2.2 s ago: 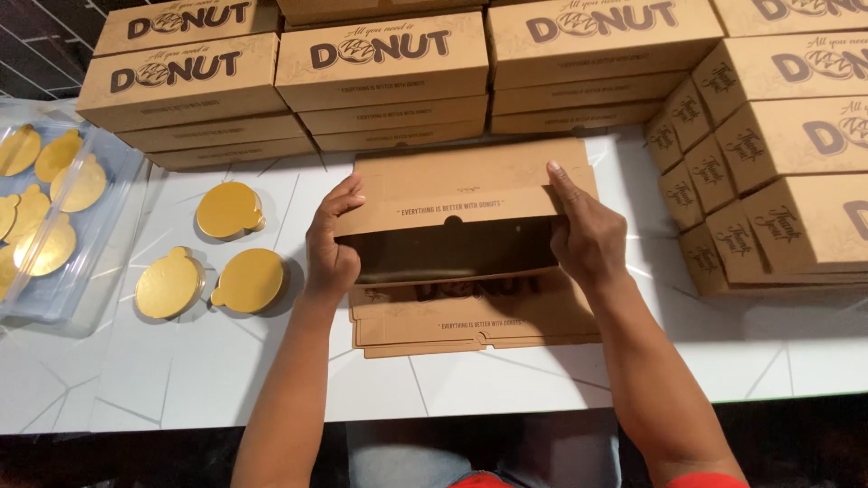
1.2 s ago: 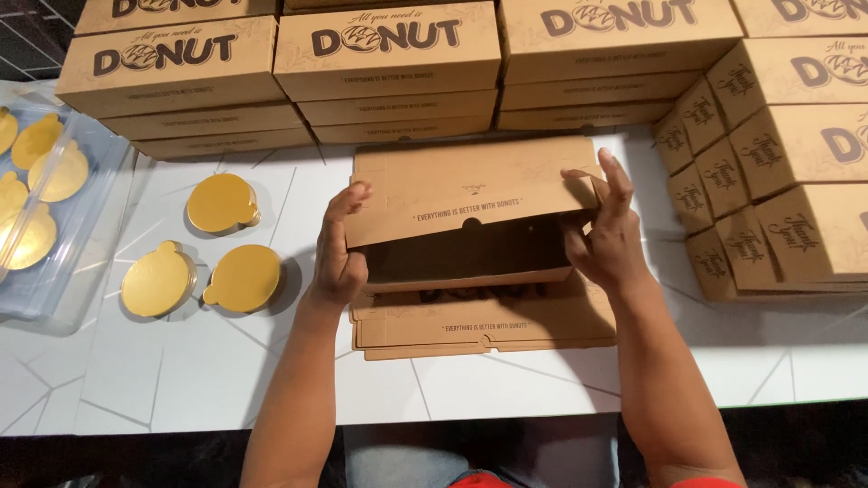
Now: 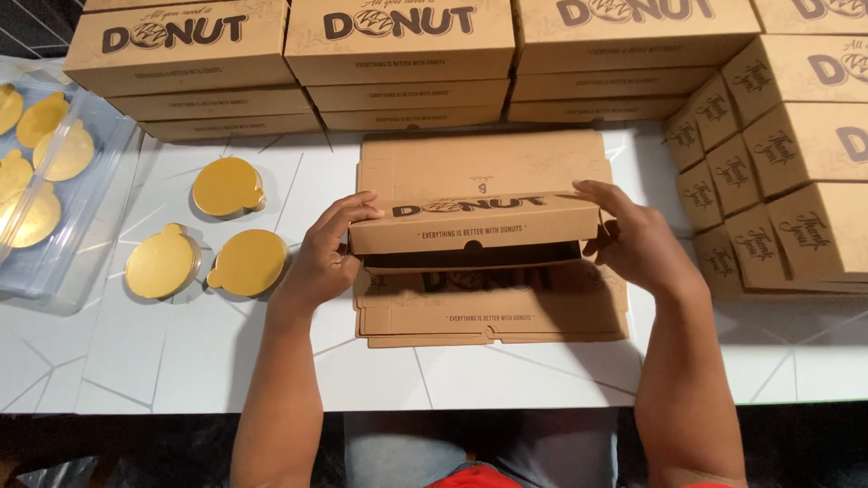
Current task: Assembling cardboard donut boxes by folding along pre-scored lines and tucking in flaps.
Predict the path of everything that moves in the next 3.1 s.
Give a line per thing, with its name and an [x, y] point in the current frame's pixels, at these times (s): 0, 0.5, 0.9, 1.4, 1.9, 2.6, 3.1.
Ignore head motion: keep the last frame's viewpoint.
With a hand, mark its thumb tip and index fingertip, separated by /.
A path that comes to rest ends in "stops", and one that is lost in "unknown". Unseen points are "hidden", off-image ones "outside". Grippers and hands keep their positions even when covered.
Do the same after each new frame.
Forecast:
assembled cardboard donut box: [473, 230] [469, 235] [470, 225] [473, 222] [469, 220] [460, 222] [458, 221]
left hand: [349, 252]/[381, 217] [366, 275]/[384, 236] [375, 256]/[391, 231] [447, 266]/[428, 198] [444, 261]/[431, 191] stops
right hand: [611, 251]/[579, 182] [595, 274]/[564, 214] [573, 262]/[556, 222] [520, 256]/[526, 206] [492, 254]/[495, 198] [491, 257]/[478, 197] [462, 261]/[464, 191]

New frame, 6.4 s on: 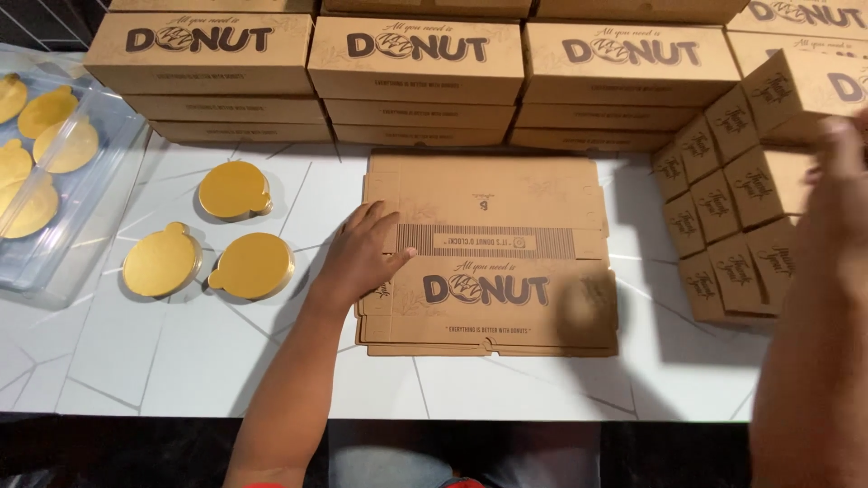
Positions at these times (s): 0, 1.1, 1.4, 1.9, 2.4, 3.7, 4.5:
assembled cardboard donut box: [818, 95] [799, 100] stops
left hand: [412, 253]/[398, 216] [432, 357]/[451, 269] [426, 344]/[446, 282] [432, 306]/[419, 317] [436, 317]/[423, 314] [389, 256]/[355, 203] [429, 297]/[433, 289]
right hand: [835, 124]/[839, 110] [584, 262]/[599, 221] [582, 256]/[590, 221] [577, 253]/[581, 231] [590, 245]/[582, 233] [581, 267]/[609, 236] [543, 307]/[523, 289]

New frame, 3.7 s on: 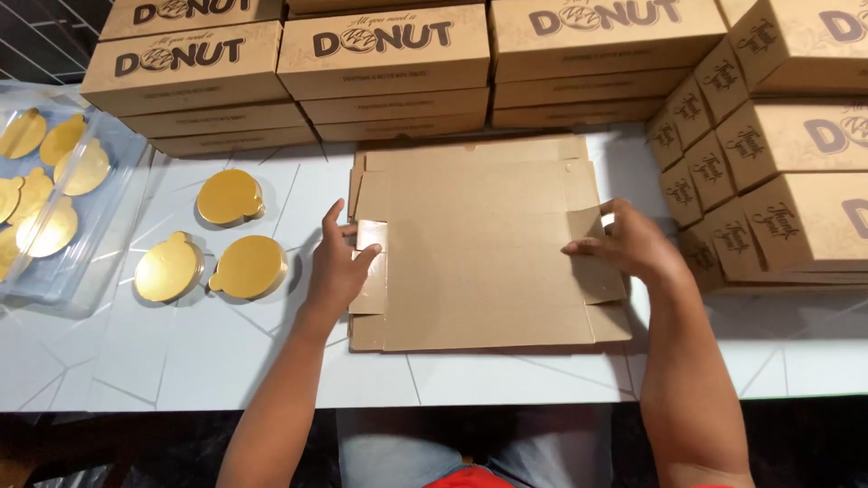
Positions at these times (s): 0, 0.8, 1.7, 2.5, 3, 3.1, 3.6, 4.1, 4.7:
flat cardboard donut box blank: [484, 247] [475, 226] [475, 223] [476, 222] [477, 224] [475, 227] [479, 242] stops
left hand: [377, 251]/[340, 201] [418, 289]/[424, 281] [434, 294]/[417, 254] [445, 303]/[423, 257] [456, 311]/[453, 279] [455, 311]/[453, 288] [451, 246]/[440, 242] [470, 273]/[457, 236] [464, 276]/[449, 235]
right hand: [569, 248]/[601, 215] [532, 292]/[510, 276] [547, 309]/[551, 273] [528, 309]/[529, 275] [518, 312]/[517, 275] [526, 308]/[518, 282] [526, 242]/[534, 234] [497, 266]/[497, 229] [481, 280]/[485, 240]

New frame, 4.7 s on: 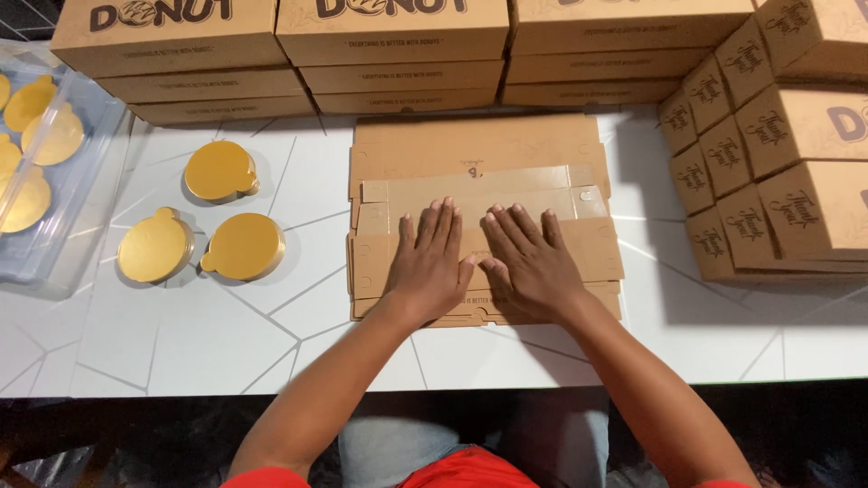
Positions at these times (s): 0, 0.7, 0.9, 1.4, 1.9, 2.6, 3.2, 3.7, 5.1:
flat cardboard donut box blank: [481, 228] [483, 227] [484, 229] [481, 227] [474, 245] [473, 252] stops
left hand: [470, 257]/[454, 214] [474, 261]/[452, 217] [426, 255]/[405, 213] [437, 264]/[415, 236] [442, 321]/[432, 292] [435, 207]/[452, 179] [408, 215]/[409, 186] [435, 213]/[438, 185] [427, 215]/[434, 186]
right hand: [486, 261]/[489, 220] [497, 265]/[505, 218] [546, 257]/[556, 214] [542, 275]/[551, 216] [508, 346]/[514, 300] [510, 224]/[494, 152] [520, 220]/[531, 180] [518, 216]/[513, 181] [535, 208]/[530, 179]

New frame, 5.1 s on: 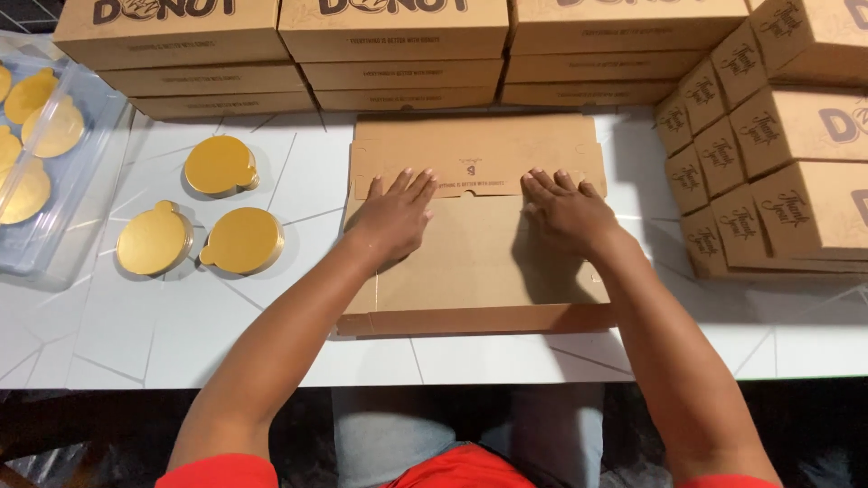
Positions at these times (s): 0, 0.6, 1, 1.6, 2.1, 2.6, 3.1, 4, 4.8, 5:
left hand: [427, 212]/[434, 184] [414, 204]/[417, 178] [456, 204]/[460, 177] [409, 194]/[411, 181] [408, 203]/[406, 185] [399, 248]/[412, 241] [459, 242]/[454, 204] [466, 247]/[452, 198] [447, 245]/[439, 197] [410, 243]/[397, 195]
right hand: [533, 208]/[528, 179] [533, 203]/[531, 177] [485, 209]/[481, 180] [541, 192]/[536, 192] [545, 195]/[536, 175] [536, 240]/[512, 227] [479, 255]/[481, 218] [467, 255]/[472, 204] [491, 258]/[495, 205] [537, 252]/[538, 204]

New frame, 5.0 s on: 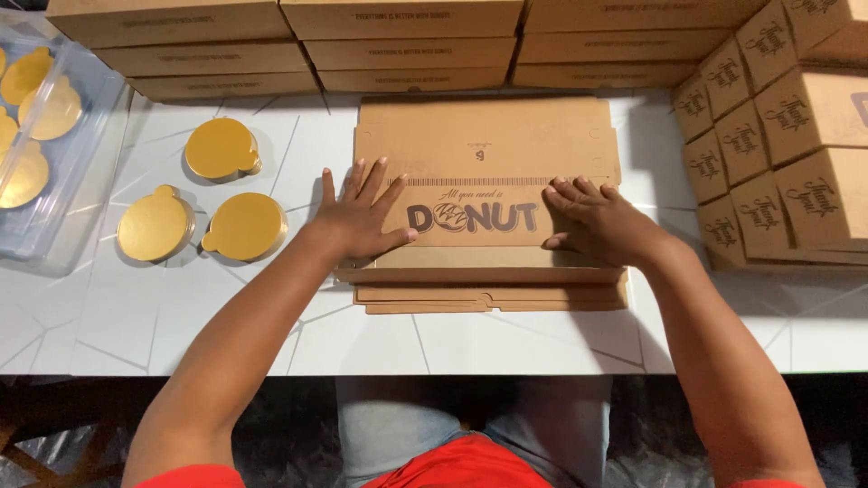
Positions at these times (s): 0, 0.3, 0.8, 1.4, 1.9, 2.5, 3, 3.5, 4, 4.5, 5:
flat cardboard donut box blank: [481, 235] [481, 232] [479, 228] [481, 230] [480, 232] [481, 231] [483, 199] stops
left hand: [415, 231]/[402, 181] [475, 248]/[466, 184] [421, 267]/[419, 257] [474, 301]/[472, 251] [448, 300]/[437, 254] [438, 282]/[450, 243] [444, 220]/[428, 212] [450, 178]/[439, 173] [413, 178]/[383, 185] [457, 215]/[443, 171] [475, 219]/[460, 173]
right hand: [545, 240]/[547, 192] [485, 241]/[489, 191] [564, 263]/[547, 230] [481, 296]/[478, 255] [513, 296]/[520, 256] [526, 285]/[523, 238] [569, 225]/[551, 216] [524, 187]/[540, 165] [511, 200]/[513, 174] [489, 213]/[493, 174] [480, 219]/[488, 175]

